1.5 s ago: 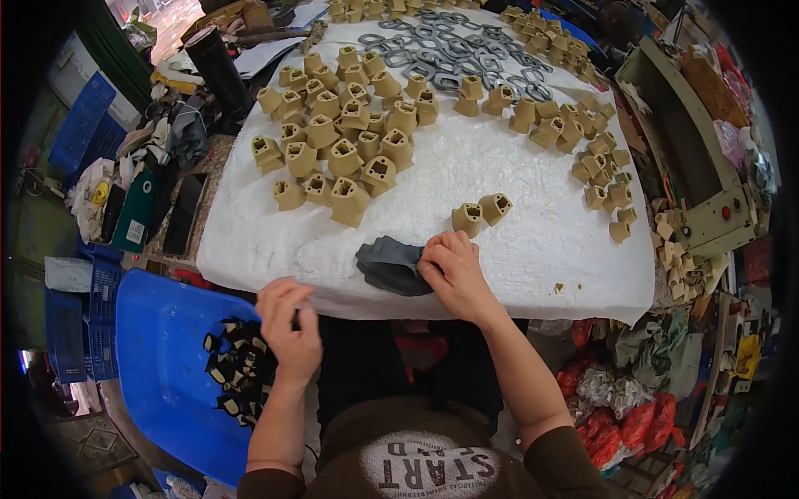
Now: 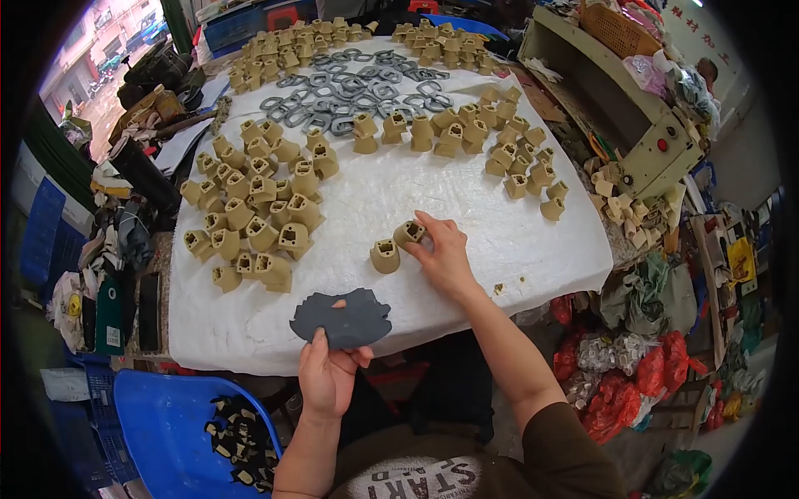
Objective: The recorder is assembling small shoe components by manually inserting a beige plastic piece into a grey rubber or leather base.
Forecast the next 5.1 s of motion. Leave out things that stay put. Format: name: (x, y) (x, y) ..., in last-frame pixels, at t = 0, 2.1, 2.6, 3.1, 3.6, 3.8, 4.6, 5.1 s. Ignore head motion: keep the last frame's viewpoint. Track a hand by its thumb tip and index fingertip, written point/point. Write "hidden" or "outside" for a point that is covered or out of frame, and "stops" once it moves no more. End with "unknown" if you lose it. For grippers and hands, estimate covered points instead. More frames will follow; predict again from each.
beige plastic heel block: (409, 235) (392, 362) (391, 358) (397, 372) (399, 373) (407, 360) (406, 379) (376, 374)
grey leather cover piece: (341, 322) (363, 359) (392, 342) (417, 369) (415, 370) (421, 361) (418, 374) (392, 364)
left hand: (315, 327)/(338, 305) (354, 370)/(371, 337) (383, 371)/(377, 337) (375, 366)/(405, 361) (384, 369)/(393, 349) (378, 377)/(377, 361) (403, 403)/(388, 392) (384, 387)/(391, 367)
right hand: (411, 246)/(420, 215) (393, 381)/(395, 344) (403, 373)/(397, 352) (399, 391)/(399, 355) (397, 394)/(394, 357) (398, 385)/(403, 346) (403, 403)/(397, 364) (401, 412)/(388, 372)

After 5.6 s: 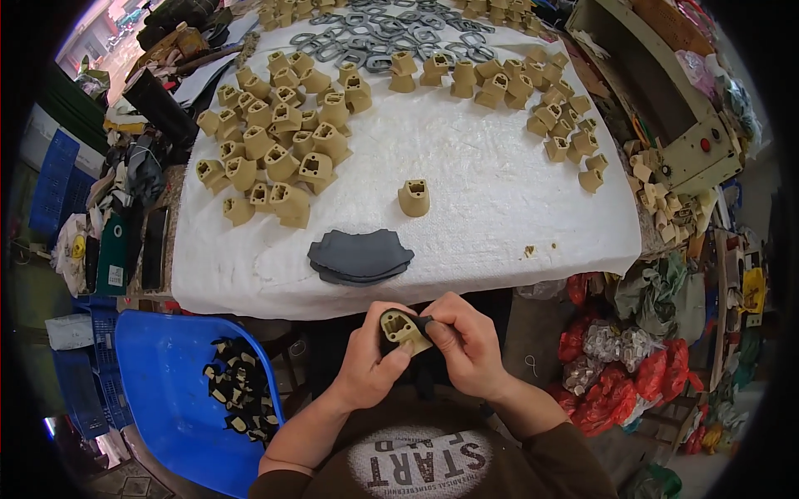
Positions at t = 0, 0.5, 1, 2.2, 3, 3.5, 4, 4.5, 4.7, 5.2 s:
beige plastic heel block: (403, 332) (390, 312) (420, 344) (420, 321) (414, 337) (418, 342) (415, 349) (406, 325) (410, 324) (433, 286)
grey leather cover piece: (415, 323) (389, 315) (421, 329) (419, 312) (410, 329) (415, 335) (407, 343) (404, 321) (408, 316) (422, 288)
left hand: (412, 347)/(406, 305) (407, 325)/(394, 303) (421, 346)/(428, 295) (414, 318)/(441, 321) (407, 335)/(420, 306) (405, 349)/(421, 310) (420, 359)/(419, 313) (403, 328)/(412, 301) (401, 326)/(407, 291) (405, 322)/(389, 273)
right hand: (428, 327)/(426, 324) (417, 346)/(409, 315) (439, 353)/(419, 293) (434, 345)/(433, 326) (418, 360)/(397, 306) (437, 317)/(404, 312) (409, 323)/(398, 334) (415, 331)/(397, 306) (420, 326)/(404, 294) (445, 290)/(432, 260)

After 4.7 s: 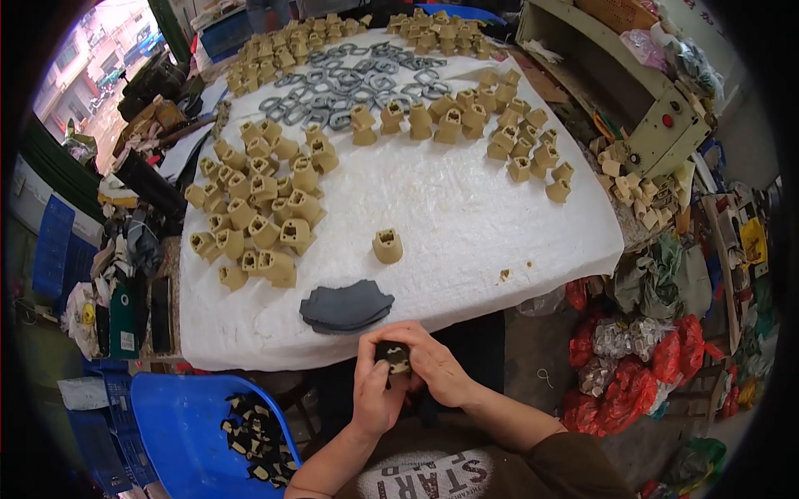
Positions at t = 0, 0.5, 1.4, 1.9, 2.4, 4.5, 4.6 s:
beige plastic heel block: (395, 359) (414, 322) (418, 387) (412, 369) (300, 370) hidden hidden
grey leather cover piece: (392, 353) (405, 326) (413, 384) (409, 357) (296, 363) hidden hidden
grey leather cover piece: (346, 303) (346, 303) (346, 303) (346, 303) (346, 303) (362, 275) (364, 273)
left hand: (386, 363)/(389, 330) (391, 358)/(370, 317) (411, 378)/(420, 361) (398, 354)/(414, 340) (290, 374)/(291, 357) (349, 339)/(345, 322) (349, 338)/(344, 322)
right hand: (404, 360)/(385, 334) (426, 324)/(411, 298) (407, 367)/(405, 376) (422, 350)/(392, 349) (398, 326)/(388, 313) (387, 278)/(381, 278) (388, 277)/(382, 277)

